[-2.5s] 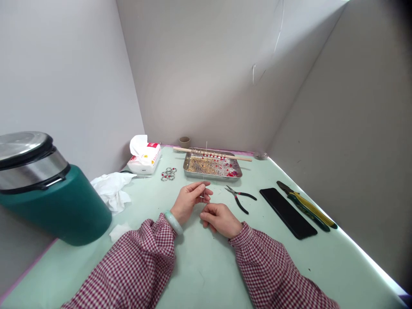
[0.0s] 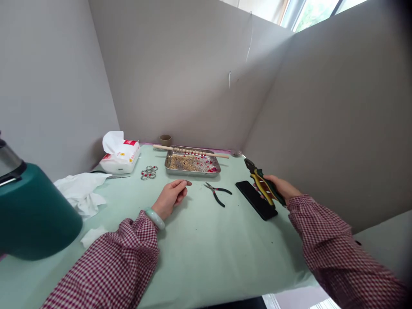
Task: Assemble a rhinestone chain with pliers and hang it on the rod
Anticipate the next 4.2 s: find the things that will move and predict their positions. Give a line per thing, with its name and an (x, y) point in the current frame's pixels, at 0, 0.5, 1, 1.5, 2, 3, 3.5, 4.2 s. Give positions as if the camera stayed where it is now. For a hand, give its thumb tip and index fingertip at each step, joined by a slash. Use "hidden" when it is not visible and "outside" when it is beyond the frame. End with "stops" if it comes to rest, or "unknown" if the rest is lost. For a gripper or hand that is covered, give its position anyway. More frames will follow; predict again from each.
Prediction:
yellow and green handled large pliers: (264, 183) (201, 199) (201, 195) (197, 197) (196, 200) stops
thin wire with rhinestone piece: (189, 182) (184, 181) (187, 187) (189, 191) stops
left hand: (188, 182)/(191, 185) (183, 180)/(186, 184) (187, 186)/(189, 190) (188, 190)/(191, 194) stops
right hand: (262, 177)/(254, 183) (207, 206)/(202, 204) (209, 204)/(203, 198) (208, 206)/(202, 199) (205, 206)/(201, 203) (205, 206)/(200, 202) (203, 206)/(199, 201) (202, 207)/(197, 200)

